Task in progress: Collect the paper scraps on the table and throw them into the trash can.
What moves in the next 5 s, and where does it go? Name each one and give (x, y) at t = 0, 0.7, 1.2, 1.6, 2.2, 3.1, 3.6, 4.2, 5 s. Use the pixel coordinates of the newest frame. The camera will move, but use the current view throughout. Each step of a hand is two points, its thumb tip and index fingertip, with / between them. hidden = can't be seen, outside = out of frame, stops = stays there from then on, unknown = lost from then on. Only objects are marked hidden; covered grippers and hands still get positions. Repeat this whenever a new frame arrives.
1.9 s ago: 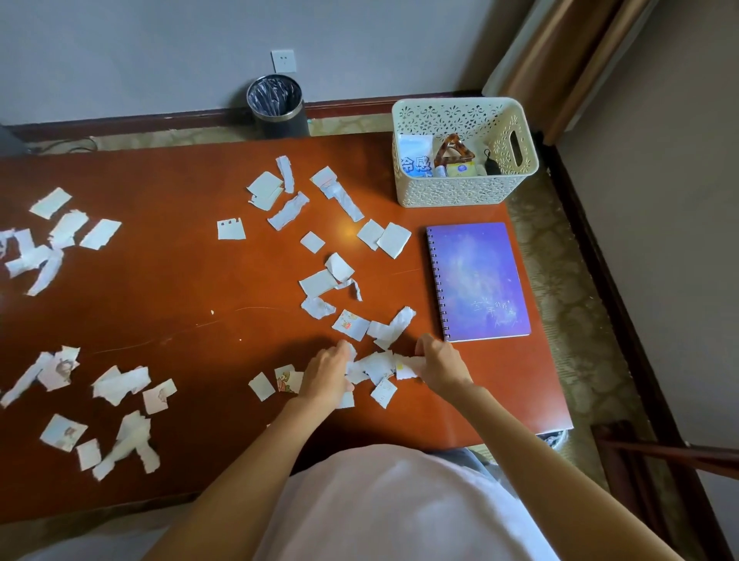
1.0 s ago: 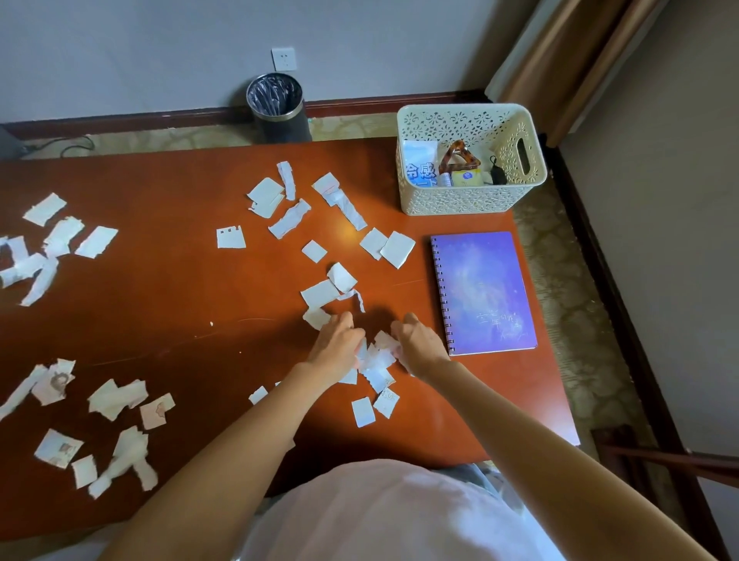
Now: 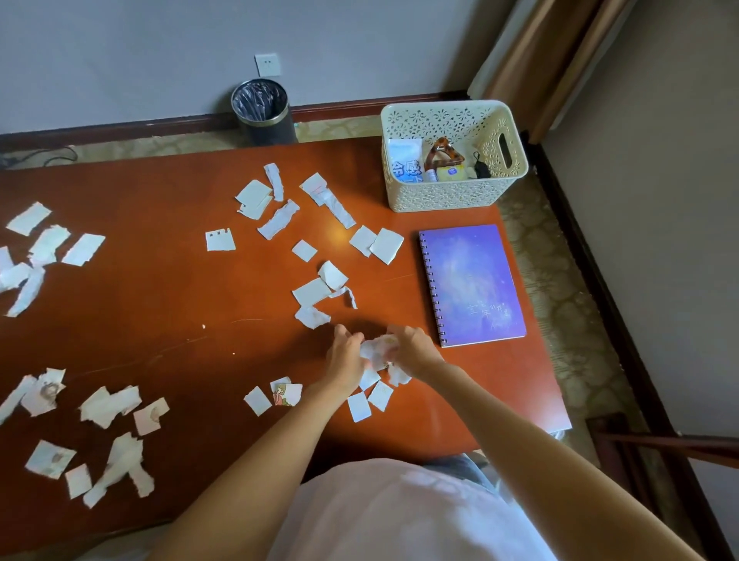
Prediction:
bunch of white paper scraps: (368, 350) (457, 281) (650, 368) (618, 392) (532, 399) hidden hidden hidden hidden
bunch of white paper scraps: (389, 349) (495, 321) (680, 405) (628, 413) (534, 413) hidden hidden hidden hidden
bunch of small paper scraps: (279, 394) (279, 394) (632, 343) (634, 392) hidden hidden hidden (282, 401) (286, 398)
bunch of small paper scraps: (369, 401) (369, 401) (369, 401) (369, 401) (369, 401) (369, 401) (369, 401) (367, 403) (355, 406)
left hand: (367, 353)/(360, 336) (452, 282)/(447, 282) (639, 365)/(638, 364) (608, 390)/(614, 389) (525, 397)/(524, 392) (674, 295)/(671, 293) (420, 309)/(419, 295) (295, 415)/(272, 379) (297, 395)/(282, 378)
right hand: (387, 349)/(386, 342) (496, 309)/(499, 313) (670, 395)/(675, 406) (629, 408)/(629, 409) (543, 416)/(538, 418) (720, 342)/(712, 333) (482, 342)/(477, 324) (384, 401)/(390, 382) (356, 402)/(358, 384)

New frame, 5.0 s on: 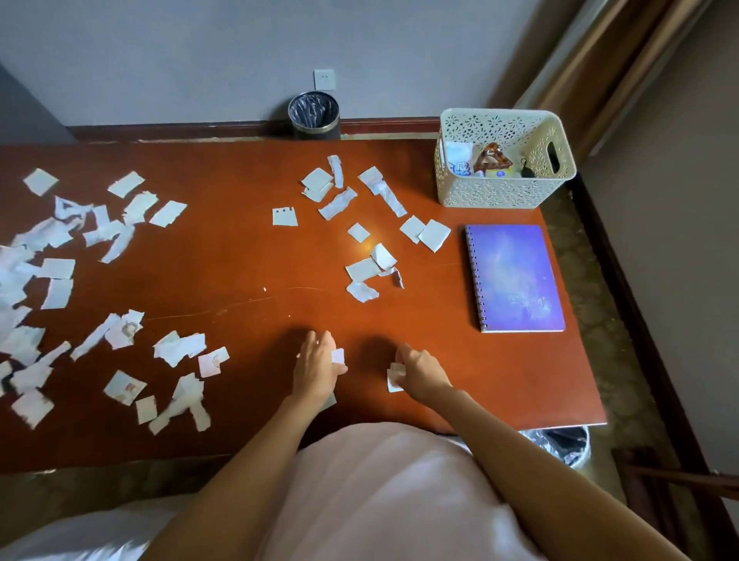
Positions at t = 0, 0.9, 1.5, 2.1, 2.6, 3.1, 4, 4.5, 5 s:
bunch of small paper scraps: (336, 357) (328, 395) (314, 358) (342, 282) (385, 289) (378, 265) (687, 367) (595, 406) (560, 415)
bunch of small paper scraps: (396, 377) (371, 355) (365, 304) (370, 276) (400, 272) (424, 270) outside (626, 423) (567, 426)
left hand: (343, 361)/(330, 344) (329, 389)/(323, 389) (308, 358)/(304, 347) (340, 282)/(337, 279) (381, 282)/(380, 279) (378, 264)/(373, 261) (686, 358)/(680, 364) (593, 398)/(591, 400) (553, 406)/(555, 407)
right hand: (398, 374)/(399, 358) (370, 352)/(373, 349) (373, 307)/(365, 278) (376, 289)/(382, 290) (402, 284)/(410, 285) (417, 272)/(441, 284) (719, 415)/(731, 423) (612, 436)/(619, 436) (567, 444)/(561, 438)

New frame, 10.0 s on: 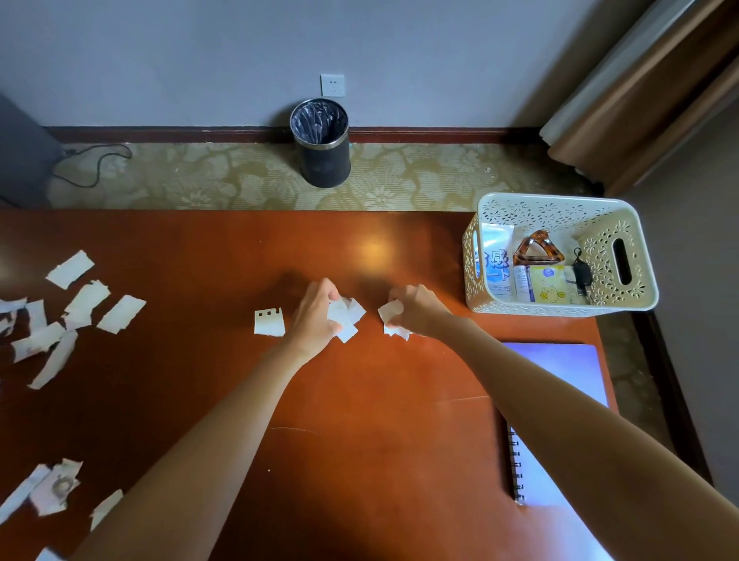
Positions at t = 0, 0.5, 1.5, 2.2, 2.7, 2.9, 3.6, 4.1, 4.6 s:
bunch of torn paper pieces and strips: (345, 317) (343, 320) (560, 476) (710, 556) (587, 512) (578, 514) hidden hidden hidden
bunch of torn paper pieces: (394, 319) (394, 328) (653, 545) outside (603, 545) (585, 529) hidden hidden hidden
left hand: (332, 322)/(335, 302) (328, 323)/(329, 302) (574, 493)/(578, 484) outside/(722, 548) (605, 513)/(601, 506) (590, 513)/(586, 507) outside (698, 528)/(679, 505) (253, 535)/(254, 508)
right hand: (392, 322)/(390, 308) (392, 330)/(392, 314) (636, 525)/(641, 523) outside (613, 554)/(604, 544) (594, 540)/(583, 537) outside outside (339, 542)/(335, 507)

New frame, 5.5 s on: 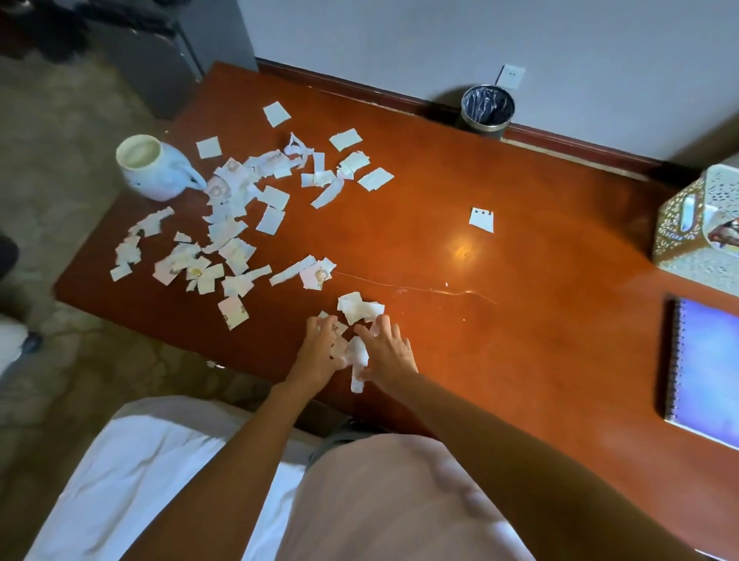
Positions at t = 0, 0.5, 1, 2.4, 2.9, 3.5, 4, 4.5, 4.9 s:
bunch of printed paper scraps: (336, 341) (330, 333) (335, 352) (355, 313) (355, 310) (387, 315) (425, 292) outside outside
bunch of pinkish white paper scraps: (360, 347) (382, 337) (384, 341) (378, 313) (377, 318) (425, 337) (461, 328) (726, 421) outside
left hand: (353, 353)/(338, 313) (341, 348)/(329, 307) (343, 338)/(336, 327) (348, 317)/(353, 299) (347, 311)/(350, 305) (371, 313)/(376, 301) (411, 305)/(407, 308) (686, 364)/(690, 368) outside
right hand: (357, 370)/(355, 324) (396, 332)/(395, 327) (383, 344)/(393, 321) (385, 319)/(378, 307) (382, 317)/(377, 312) (424, 317)/(424, 318) (467, 311)/(467, 319) outside outside

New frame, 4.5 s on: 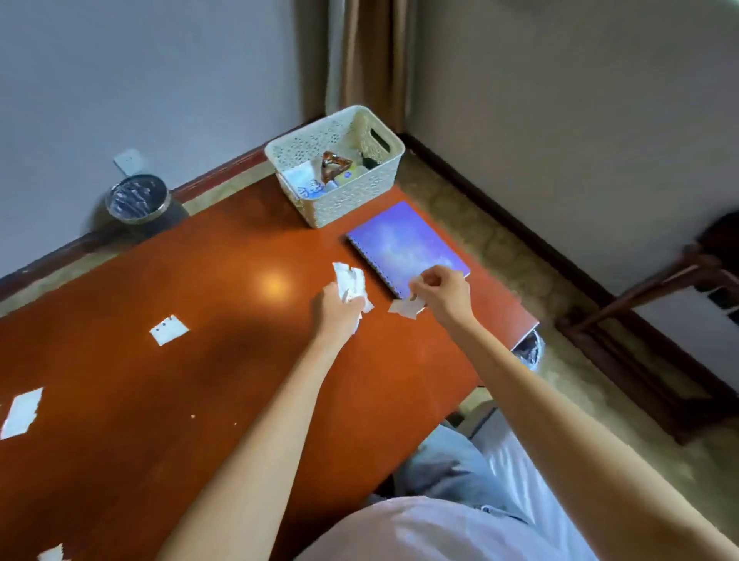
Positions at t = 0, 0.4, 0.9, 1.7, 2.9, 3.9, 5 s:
bunch of printed paper scraps: (351, 286) (546, 239) (543, 292) (520, 323) hidden hidden hidden
bunch of pinkish white paper scraps: (408, 304) (577, 264) (559, 317) (524, 333) hidden hidden hidden
paper scrap with punched holes: (169, 330) (169, 330) (169, 330) (169, 330) (169, 330) (161, 333) outside
white rectangular paper scrap: (22, 413) (22, 413) (22, 413) (22, 413) (22, 413) (19, 408) outside
left hand: (358, 298)/(356, 303) (548, 250)/(540, 256) (544, 299)/(535, 300) (513, 317)/(513, 318) (247, 325)/(242, 319) (28, 411)/outside outside
right hand: (414, 283)/(419, 288) (583, 251)/(585, 257) (567, 314)/(569, 314) (539, 337)/(537, 339) (312, 289)/(300, 284) (175, 334)/(162, 315) outside

